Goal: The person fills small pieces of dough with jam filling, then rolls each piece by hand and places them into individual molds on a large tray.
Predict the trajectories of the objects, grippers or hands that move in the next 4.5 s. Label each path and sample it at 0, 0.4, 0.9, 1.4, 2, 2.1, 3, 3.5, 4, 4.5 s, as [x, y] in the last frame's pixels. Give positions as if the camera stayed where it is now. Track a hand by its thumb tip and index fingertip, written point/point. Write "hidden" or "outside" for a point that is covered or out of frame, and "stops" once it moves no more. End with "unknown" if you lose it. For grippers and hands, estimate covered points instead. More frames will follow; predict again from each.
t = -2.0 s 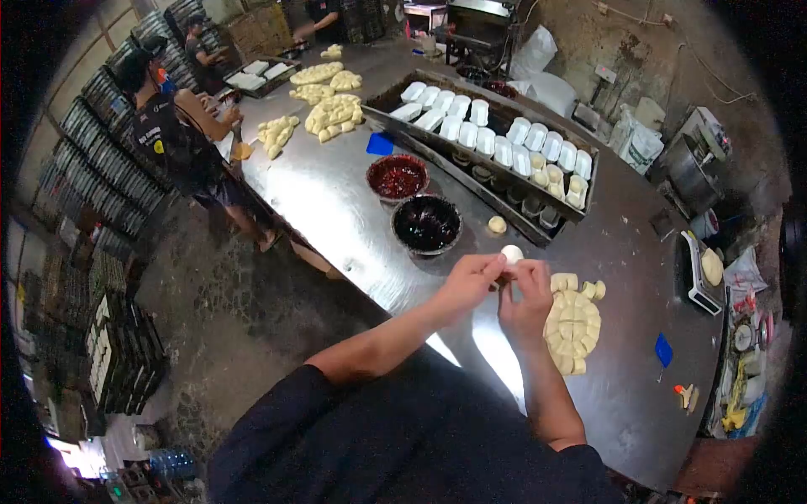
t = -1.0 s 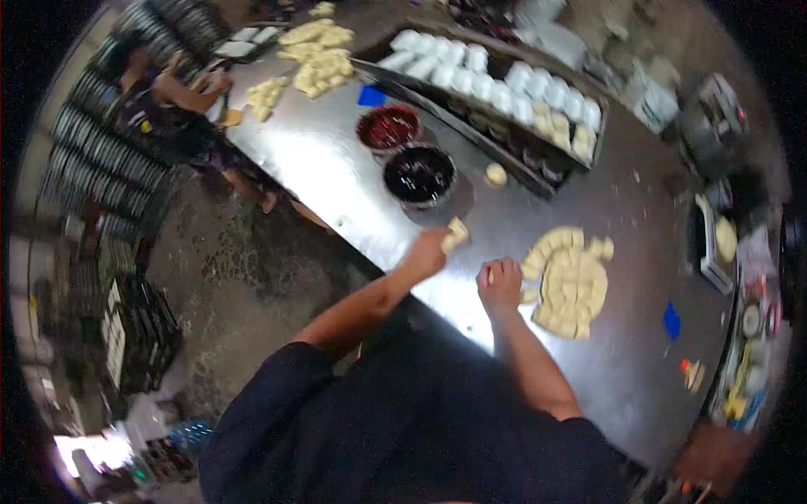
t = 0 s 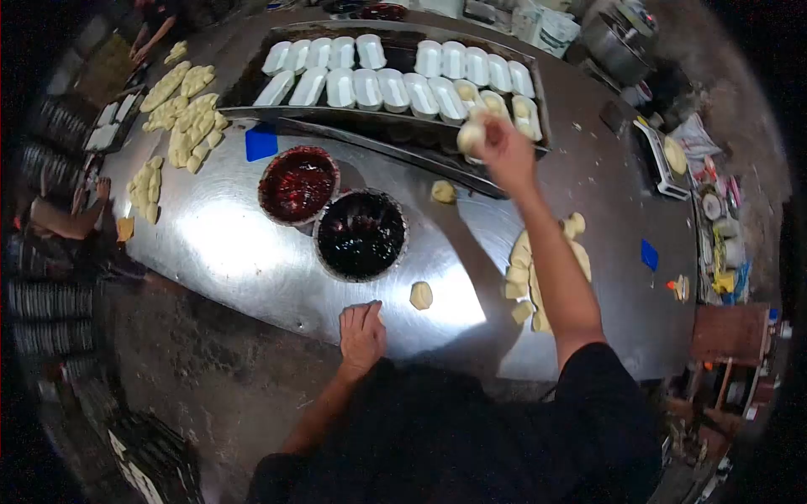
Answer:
pale dough piece: [472, 136] [465, 126] [457, 116] stops
pale dough piece: hidden hidden hidden [408, 319] [368, 304] [381, 309] [513, 323] hidden hidden hidden
pale dough piece: [421, 295] [421, 295] [421, 295] [421, 295] [421, 295] [421, 295] [421, 295] [414, 310] [397, 305] [380, 299]
left hand: [377, 322]/[379, 304] [374, 324]/[373, 307] [498, 322]/[487, 309] [340, 303]/[386, 305] [315, 297]/[353, 283] [340, 307]/[375, 292] [465, 333]/[463, 318] [423, 316]/[418, 303] [394, 316]/[389, 304] [390, 310]/[390, 294]
right hand: [472, 144]/[477, 123] [456, 110]/[461, 119] [505, 316]/[497, 311] [419, 311]/[405, 314] [375, 266]/[365, 282] [391, 292]/[396, 301] [504, 327]/[500, 311] [457, 328]/[453, 320] [469, 302]/[472, 298] [464, 315]/[465, 309]

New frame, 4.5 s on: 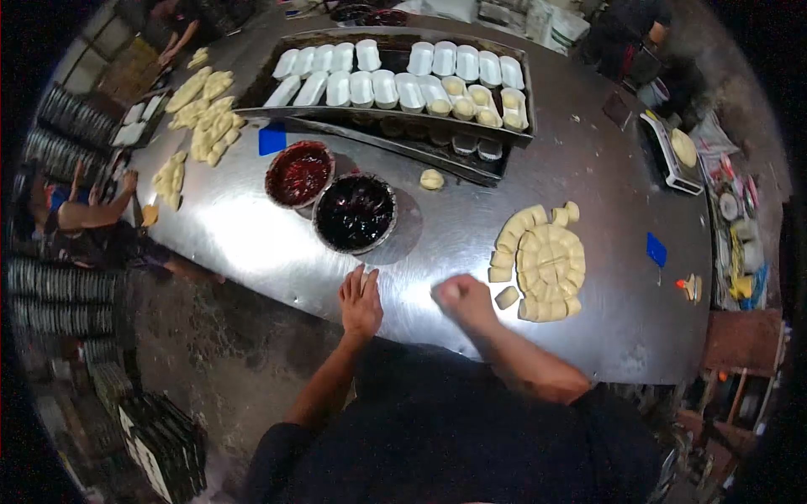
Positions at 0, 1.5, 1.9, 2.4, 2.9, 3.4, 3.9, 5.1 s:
pale dough piece: [364, 276] [390, 297] [329, 232] [379, 273] [402, 253] [441, 240] hidden hidden
left hand: [374, 287]/[374, 271] [329, 265]/[372, 270] [298, 257]/[325, 251] [356, 262]/[373, 254] [390, 257]/[399, 236] [416, 242]/[437, 240] [430, 272]/[434, 272] [373, 290]/[380, 277]
right hand: [443, 295]/[446, 290] [390, 261]/[390, 281] [324, 236]/[327, 238] [394, 260]/[396, 249] [421, 312]/[414, 296] [434, 261]/[437, 248] [473, 316]/[475, 302] [447, 304]/[452, 299]

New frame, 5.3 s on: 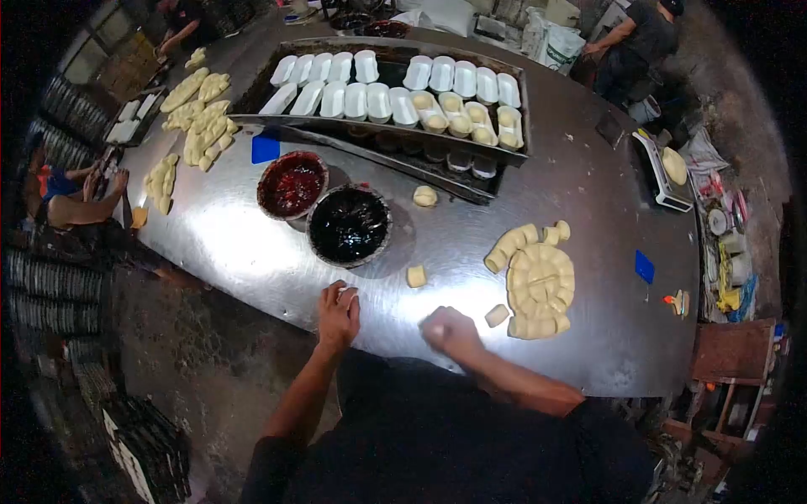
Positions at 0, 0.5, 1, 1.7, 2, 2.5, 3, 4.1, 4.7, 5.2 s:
pale dough piece: [344, 294] [362, 299] [384, 307] [342, 245] [328, 230] [346, 289] [409, 292] hidden hidden [422, 274]
pale dough piece: [416, 276] [416, 276] [416, 276] [416, 276] [416, 276] [416, 276] hidden [396, 291] [362, 305] hidden
left hand: [353, 300]/[354, 287] [347, 294]/[347, 278] [389, 303]/[378, 292] [302, 279]/[332, 271] [290, 259]/[316, 254] [313, 270]/[347, 264] [404, 294]/[419, 272] [401, 296]/[399, 283] [367, 308]/[366, 293] [346, 300]/[349, 281]
right hand: [429, 329]/[430, 323] [391, 98]/[405, 100] [398, 278]/[395, 269] [354, 252]/[347, 245] [323, 231]/[326, 231] [359, 275]/[353, 278] [425, 304]/[423, 291] [450, 320]/[451, 313] [440, 323]/[442, 320] [420, 281]/[424, 271]

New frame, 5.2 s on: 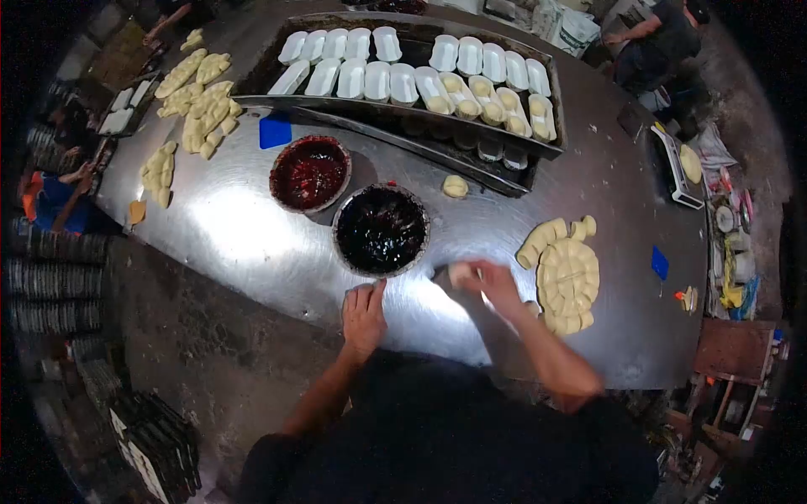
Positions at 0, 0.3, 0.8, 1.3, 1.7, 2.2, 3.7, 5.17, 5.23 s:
pale dough piece: [460, 275] [437, 61] hidden hidden hidden hidden hidden [431, 88] [431, 88]
pale dough piece: hidden hidden hidden [497, 387] [374, 246] [357, 266] [514, 322] [465, 336] [459, 305]
round dough ball: [455, 186] [455, 186] [455, 186] [455, 186] [455, 186] [455, 186] [455, 186] [384, 298] [386, 297]
left hand: [378, 301]/[382, 282] [377, 298]/[378, 280] [392, 324]/[392, 315] [461, 336]/[483, 350] [333, 280]/[362, 270] [313, 265]/[325, 254] [485, 270]/[484, 264] [389, 303]/[384, 280] [389, 303]/[384, 282]
right hand: [460, 282]/[461, 270] [426, 57]/[436, 50] [443, 260]/[439, 252] [525, 395]/[495, 378] [376, 257]/[375, 253] [374, 242]/[347, 247] [505, 316]/[509, 300] [468, 333]/[468, 328] [460, 323]/[458, 313]

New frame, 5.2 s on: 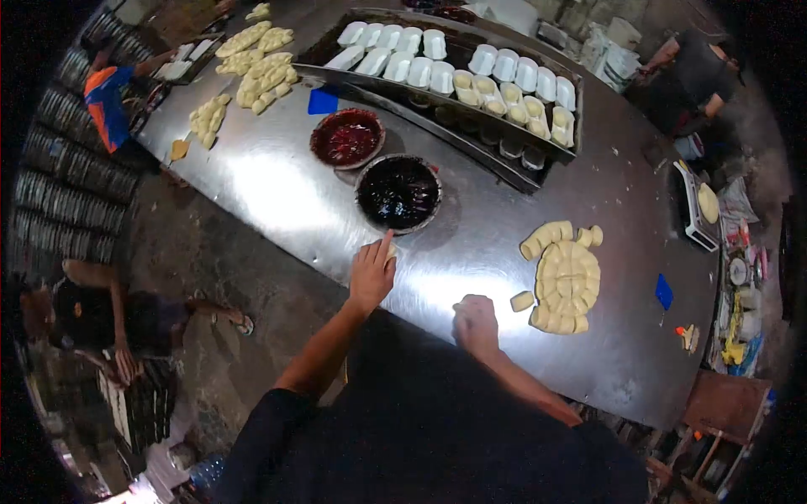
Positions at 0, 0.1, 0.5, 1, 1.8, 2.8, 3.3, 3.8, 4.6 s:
pale dough piece: [459, 307] [457, 276] [436, 83] hidden hidden hidden hidden hidden hidden
round dough ball: [390, 252] [392, 252] hidden hidden [395, 234] [418, 229] [478, 239] [501, 310] hidden
pale dough piece: [530, 248] [530, 248] [530, 248] [530, 248] [530, 248] [530, 248] [530, 248] [530, 248] [481, 250]
left hand: [394, 260]/[393, 236] [394, 261]/[393, 239] [387, 261]/[389, 242] [399, 270]/[402, 263] [345, 227]/[375, 236] [402, 217]/[408, 201] [463, 240]/[472, 225] [473, 279]/[475, 279] [474, 250]/[478, 247]
right hand: [462, 305]/[463, 299] [455, 292]/[456, 282] [436, 78]/[446, 74] [458, 206]/[459, 205] [397, 227]/[396, 229] [430, 254]/[435, 233] [480, 263]/[491, 250] [491, 301]/[495, 286] [468, 309]/[474, 301]

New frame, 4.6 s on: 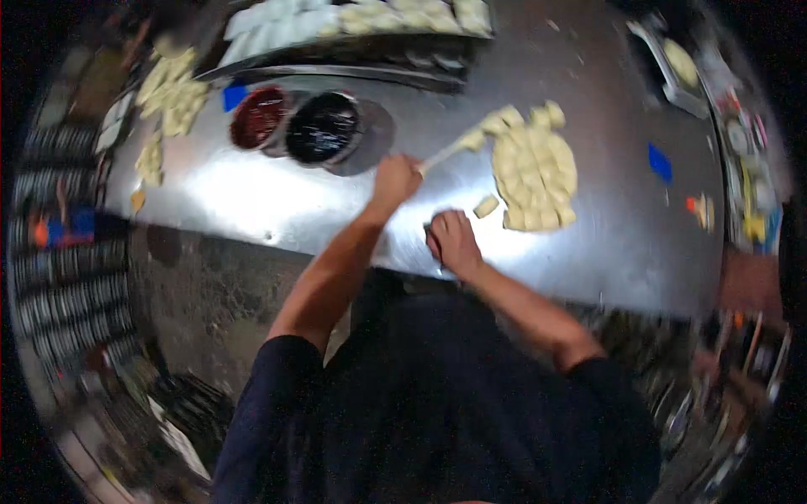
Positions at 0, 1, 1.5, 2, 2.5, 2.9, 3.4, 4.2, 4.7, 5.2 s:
round dough ball: hidden hidden outside [313, 4] [328, 14] [328, 14] [328, 14] [328, 14] [328, 14] hidden
pale dough piece: [422, 168] [318, 201] [327, 209] [338, 218] [351, 230] [350, 199] [301, 150] [334, 153] [404, 131] hidden
left hand: [414, 170]/[419, 165] [327, 211]/[324, 202] [327, 214]/[326, 195] [325, 211]/[328, 200] [355, 222]/[346, 215] [288, 145]/[343, 171] [267, 174]/[296, 173] [323, 151]/[333, 138] [381, 137]/[395, 118] [414, 198]/[421, 187]
right hand: [424, 233]/[426, 223] [426, 228]/[426, 224] [277, 1]/outside [303, 51]/[312, 54] [378, 178]/[378, 175] [339, 156]/[350, 178] [306, 151]/[304, 149] [355, 180]/[350, 155] [415, 158]/[419, 138] [447, 207]/[446, 190]

